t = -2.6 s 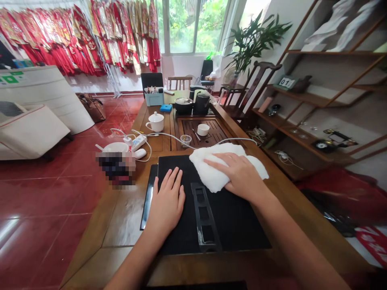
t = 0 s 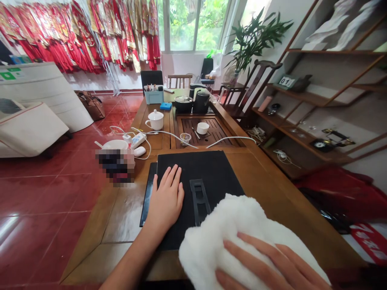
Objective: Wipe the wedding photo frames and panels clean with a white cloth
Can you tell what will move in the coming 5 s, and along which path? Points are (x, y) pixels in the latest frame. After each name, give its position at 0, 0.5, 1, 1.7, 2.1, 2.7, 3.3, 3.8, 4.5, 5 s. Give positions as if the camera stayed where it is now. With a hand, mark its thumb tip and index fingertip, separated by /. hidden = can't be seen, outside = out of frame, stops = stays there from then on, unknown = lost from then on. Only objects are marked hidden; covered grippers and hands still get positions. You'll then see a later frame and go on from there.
white cloth: hidden (224, 171) (221, 181) (206, 238) (201, 163) (217, 205) (221, 184) (223, 151) (237, 213) (261, 224)
white wedding photo frame with black back: (203, 197) (205, 199) (205, 201) (203, 182) (206, 200) (202, 199) stops

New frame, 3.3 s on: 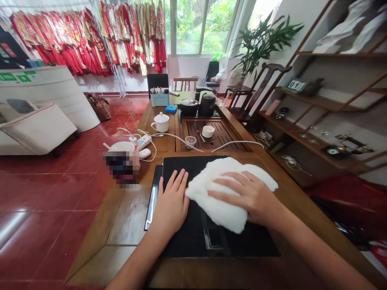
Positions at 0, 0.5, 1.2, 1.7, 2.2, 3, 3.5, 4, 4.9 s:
white cloth: (229, 191) (231, 156) (247, 222) (274, 236) (256, 175) (255, 171) (265, 155) (249, 160) (250, 161)
right hand: (226, 200)/(209, 193) (223, 162)/(211, 148) (241, 238)/(219, 220) (298, 268)/(257, 246) (271, 179)/(274, 174) (269, 180)/(247, 167) (271, 167)/(272, 151) (242, 171)/(235, 155) (196, 254)/(193, 216)

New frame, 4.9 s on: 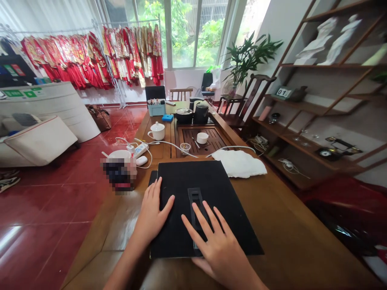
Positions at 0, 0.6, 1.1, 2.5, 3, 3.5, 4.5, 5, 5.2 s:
white wedding photo frame with black back: (200, 205) (200, 206) (203, 206) (285, 224) (305, 234) (316, 240) (299, 231) (287, 223) (287, 222)
left hand: (170, 197)/(162, 179) (172, 195)/(163, 176) (170, 188)/(160, 173) (250, 211)/(207, 156) unknown
right hand: (188, 256)/(183, 217) (185, 255)/(184, 219) (188, 258)/(188, 218) (288, 264)/(269, 256) unknown

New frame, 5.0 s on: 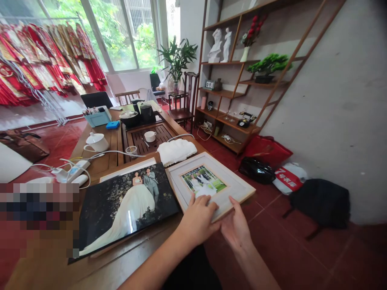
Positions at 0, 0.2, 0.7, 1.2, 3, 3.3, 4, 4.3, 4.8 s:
white cloth: (177, 151) (177, 151) (177, 151) (177, 151) (166, 143) (153, 157) (146, 187) (147, 175) (153, 197)
white wedding photo frame with black back: (206, 183) (205, 182) (204, 181) (203, 180) (166, 180) stops
left hand: (221, 226)/(220, 210) (221, 222)/(219, 210) (219, 218)/(217, 209) (218, 223)/(217, 205) (127, 210)/(128, 188) (127, 209)/(127, 188) (118, 204)/(124, 187) stops
right hand: (227, 198)/(222, 191) (228, 199)/(220, 193) (243, 219)/(235, 215) (232, 213)/(231, 202) (164, 144)/(164, 136) (156, 166)/(145, 150) (148, 200)/(134, 181) (145, 192)/(133, 175) (155, 216)/(134, 193)

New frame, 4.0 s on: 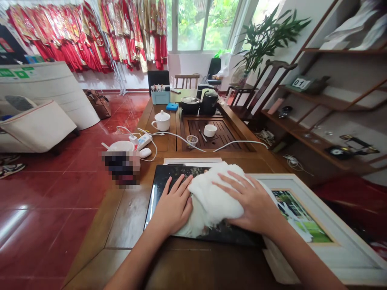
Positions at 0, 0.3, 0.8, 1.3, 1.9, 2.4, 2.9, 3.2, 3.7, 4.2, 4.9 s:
white cloth: (219, 193) (224, 181) (231, 212) (227, 194) (226, 185) (228, 214) (231, 198) (236, 207) (227, 206) (232, 187) (227, 186)
right hand: (223, 212)/(214, 184) (222, 201)/(212, 175) (235, 238)/(218, 201) (229, 218)/(210, 188) (227, 205)/(212, 179) (236, 240)/(215, 208) (234, 224)/(217, 194) (240, 233)/(221, 201) (231, 232)/(211, 199) (234, 206)/(220, 183) (226, 207)/(214, 181)

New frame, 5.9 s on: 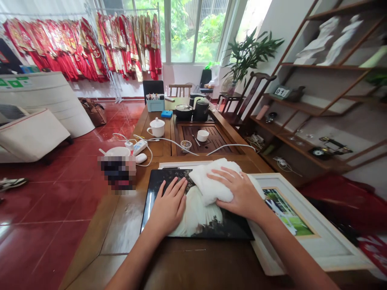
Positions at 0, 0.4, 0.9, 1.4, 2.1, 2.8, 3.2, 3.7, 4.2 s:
white cloth: (221, 182) (225, 214) (220, 196) (217, 189) (217, 197) (222, 215) (214, 185) (220, 201) (223, 217)
right hand: (218, 199)/(209, 177) (228, 238)/(211, 208) (219, 216)/(206, 192) (217, 208)/(206, 185) (220, 217)/(207, 194) (227, 239)/(209, 211) (214, 205)/(203, 184) (222, 223)/(208, 199) (223, 243)/(208, 213)

